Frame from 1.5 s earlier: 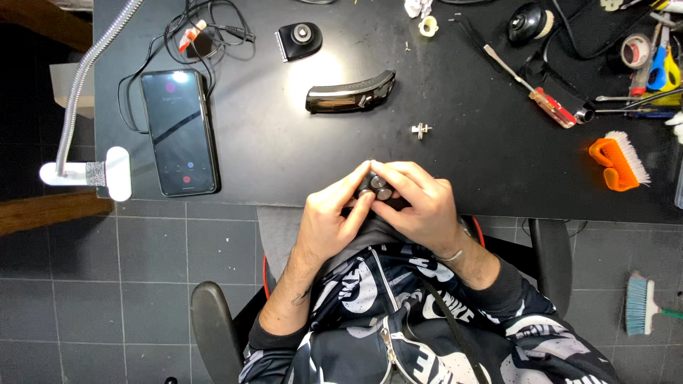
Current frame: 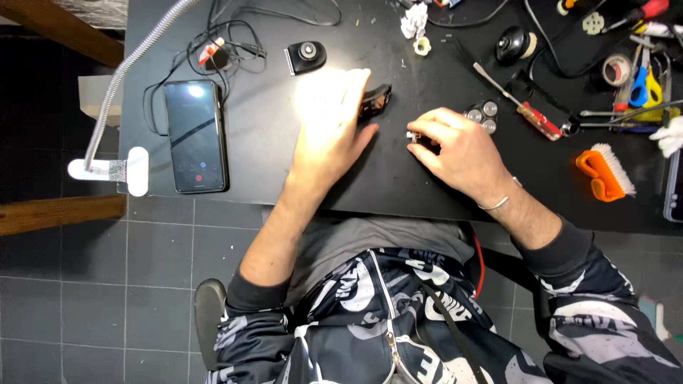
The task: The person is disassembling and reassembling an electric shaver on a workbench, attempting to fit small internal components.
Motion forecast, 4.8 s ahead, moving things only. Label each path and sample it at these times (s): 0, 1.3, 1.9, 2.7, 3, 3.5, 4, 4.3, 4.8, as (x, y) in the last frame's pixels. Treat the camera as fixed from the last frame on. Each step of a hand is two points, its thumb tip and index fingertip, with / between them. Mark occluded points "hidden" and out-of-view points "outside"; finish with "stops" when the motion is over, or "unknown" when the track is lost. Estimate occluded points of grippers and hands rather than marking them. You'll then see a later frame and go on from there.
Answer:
black electric shaver body: (368, 102) (328, 151) (329, 143) (330, 132) (332, 134) (316, 130) (314, 132) (295, 128) (295, 128)
small white drive coupling: (412, 137) (378, 143) (382, 144) (376, 130) (375, 120) (369, 127) (364, 130) (361, 136) (358, 144)
left hand: (377, 119)/(370, 75) (364, 184)/(342, 153) (357, 188)/(344, 157) (356, 164)/(340, 132) (360, 159)/(337, 127) (339, 152)/(319, 130) (338, 156)/(323, 135) (355, 157)/(338, 138) (371, 152)/(348, 134)
right hand: (413, 146)/(409, 126) (372, 161)/(391, 130) (377, 160)/(391, 138) (369, 140)/(385, 114) (371, 122)/(380, 102) (368, 127)/(373, 112) (362, 132)/(366, 110) (361, 133)/(368, 119) (367, 141)/(358, 131)

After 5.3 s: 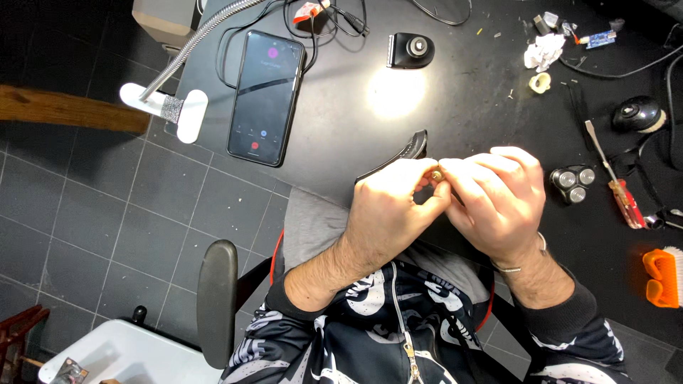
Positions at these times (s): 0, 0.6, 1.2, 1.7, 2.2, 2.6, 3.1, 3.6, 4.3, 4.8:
black electric shaver body: (397, 159) (397, 159) (400, 164) (412, 162) (377, 146) (376, 149) (384, 156) (390, 156) (393, 156) (396, 157)
small white drive coupling: (437, 175) (428, 189) (474, 147) (462, 148) (413, 138) (408, 147) (409, 160) stops
left hand: (445, 172)/(441, 167) (438, 206)/(429, 160) (423, 174)/(392, 130) (414, 176)/(411, 150) (394, 172)/(387, 136) (404, 187)/(387, 135) (409, 200)/(394, 142) (409, 201)/(396, 145) (406, 203)/(401, 148) (404, 204)/(404, 150)
right hand: (443, 173)/(444, 166) (429, 189)/(434, 189) (469, 145)/(483, 143) (455, 154)/(466, 142) (403, 148)/(411, 130) (404, 154)/(404, 134) (409, 160)/(408, 154) (409, 163)/(411, 150) (411, 169)/(414, 151) (413, 167)/(415, 156)

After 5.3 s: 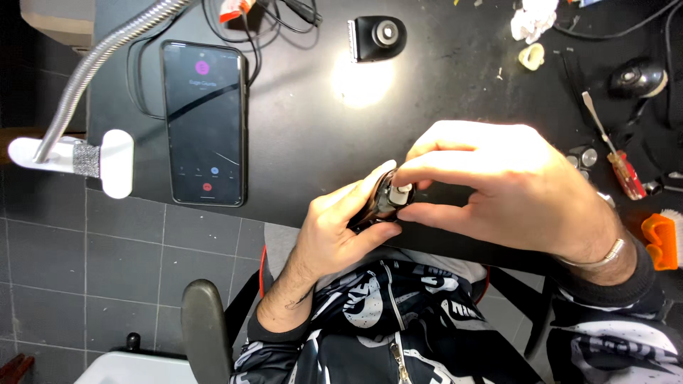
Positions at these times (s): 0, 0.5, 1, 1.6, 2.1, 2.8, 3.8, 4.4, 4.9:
black electric shaver body: (380, 203) (378, 200) (371, 204) (369, 209) (377, 211) (377, 220) (376, 222) (371, 203) (368, 183)
small white drive coupling: (400, 193) (391, 181) (382, 187) (382, 192) (389, 195) (406, 217) (395, 223) (380, 190) (370, 159)
left hand: (397, 228)/(386, 165) (389, 224)/(380, 161) (367, 223)/(393, 167) (365, 231)/(388, 170) (381, 231)/(390, 171) (404, 249)/(393, 184) (398, 253)/(390, 191) (360, 229)/(370, 157) (342, 199)/(351, 136)
right hand: (397, 201)/(398, 184) (398, 177)/(394, 170) (393, 182)/(386, 171) (397, 188)/(389, 176) (403, 193)/(386, 186) (408, 222)/(407, 206) (410, 225)/(408, 215) (392, 223)/(380, 147) (370, 221)/(359, 179)

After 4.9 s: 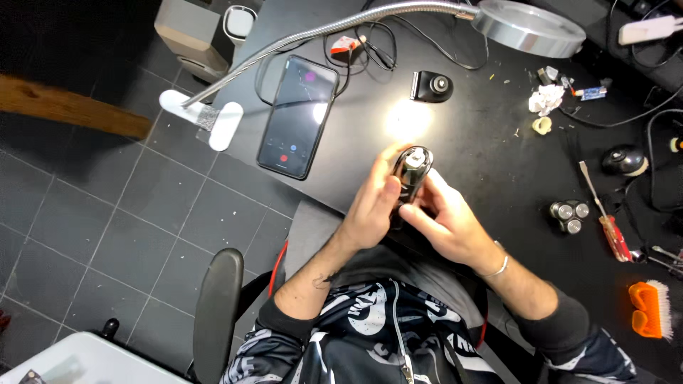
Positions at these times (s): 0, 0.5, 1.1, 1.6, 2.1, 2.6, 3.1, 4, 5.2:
black electric shaver body: (409, 177) (442, 183) (423, 195) (424, 195) (430, 206) (428, 200) (425, 202) (429, 208) (436, 197)
small white drive coupling: (415, 159) (455, 162) (414, 177) (415, 182) (421, 190) (421, 190) hidden hidden (428, 182)
left hand: (392, 176)/(406, 139) (408, 188)/(417, 151) (418, 181)/(407, 153) (414, 180)/(407, 157) (420, 188)/(419, 185) (413, 192)/(420, 183) (407, 176)/(411, 173) (399, 173)/(398, 184) (421, 179)/(425, 167)
right hand: (402, 210)/(399, 178) (436, 197)/(432, 163) (406, 215)/(411, 178) (410, 219)/(410, 181) (416, 226)/(413, 186) (416, 225)/(409, 178) (411, 211)/(414, 208) (410, 220)/(416, 214) (428, 218)/(415, 183)

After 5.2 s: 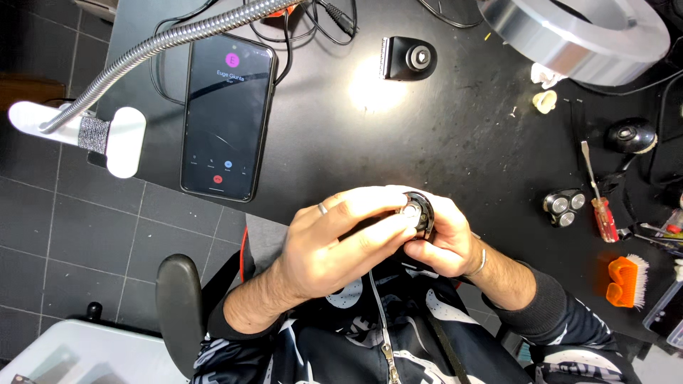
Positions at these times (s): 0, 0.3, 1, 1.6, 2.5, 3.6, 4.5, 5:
black electric shaver body: (420, 217) (422, 217) (419, 219) (421, 222) (430, 218) (420, 224) (429, 231) (423, 225)
small white drive coupling: (411, 213) (411, 213) (407, 215) (413, 214) (423, 212) (418, 221) (427, 227) (419, 225)
left hand: (403, 231)/(408, 217) (403, 232)/(406, 219) (403, 225)/(412, 215) (412, 235)/(422, 215) (421, 231)/(427, 225) (428, 249)/(433, 240) (429, 247)/(426, 242) (429, 252)/(432, 242)
right hand: (411, 244)/(393, 196) (412, 246)/(391, 199) (410, 245)/(393, 218) (411, 243)/(384, 195) (415, 240)/(403, 218) (394, 235)/(398, 218) (396, 248)/(408, 233) (394, 240)/(405, 230)

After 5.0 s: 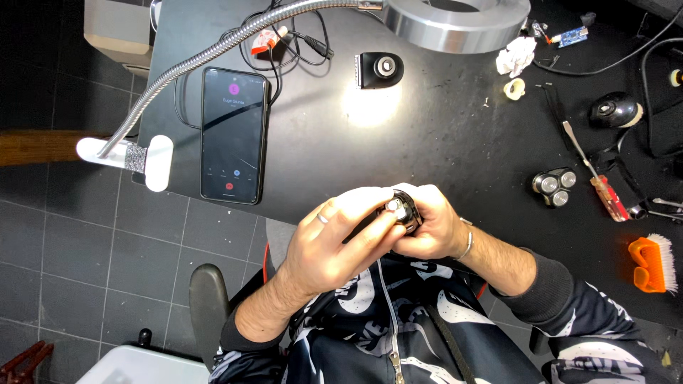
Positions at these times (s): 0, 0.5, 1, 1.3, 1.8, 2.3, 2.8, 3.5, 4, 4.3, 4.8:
black electric shaver body: (406, 211) (398, 215) (393, 219) (396, 219) (391, 221) (403, 212) (417, 213) (420, 232) (420, 215) (409, 190) (375, 200)
small white drive coupling: (395, 207) (389, 215) (388, 217) (387, 218) (386, 220) (403, 207) (417, 209) (421, 237) (429, 212) (417, 182) (388, 190)
left hand: (397, 225)/(396, 214) (392, 226)/(387, 210) (371, 229)/(381, 214) (365, 229)/(378, 214) (386, 235)/(386, 205) (415, 240)/(408, 172) (415, 221)/(432, 173) (418, 237)/(441, 206) (433, 256)/(422, 170) (414, 239)/(400, 159) (396, 211)/(383, 162)
right hand: (381, 227)/(390, 217) (369, 232)/(376, 212) (375, 235)/(372, 211) (372, 234)/(380, 216) (363, 236)/(380, 220) (411, 223)/(380, 209) (414, 207)/(398, 218) (415, 239)/(399, 235) (433, 232)/(398, 214) (409, 197)/(398, 179) (392, 219)/(409, 195)

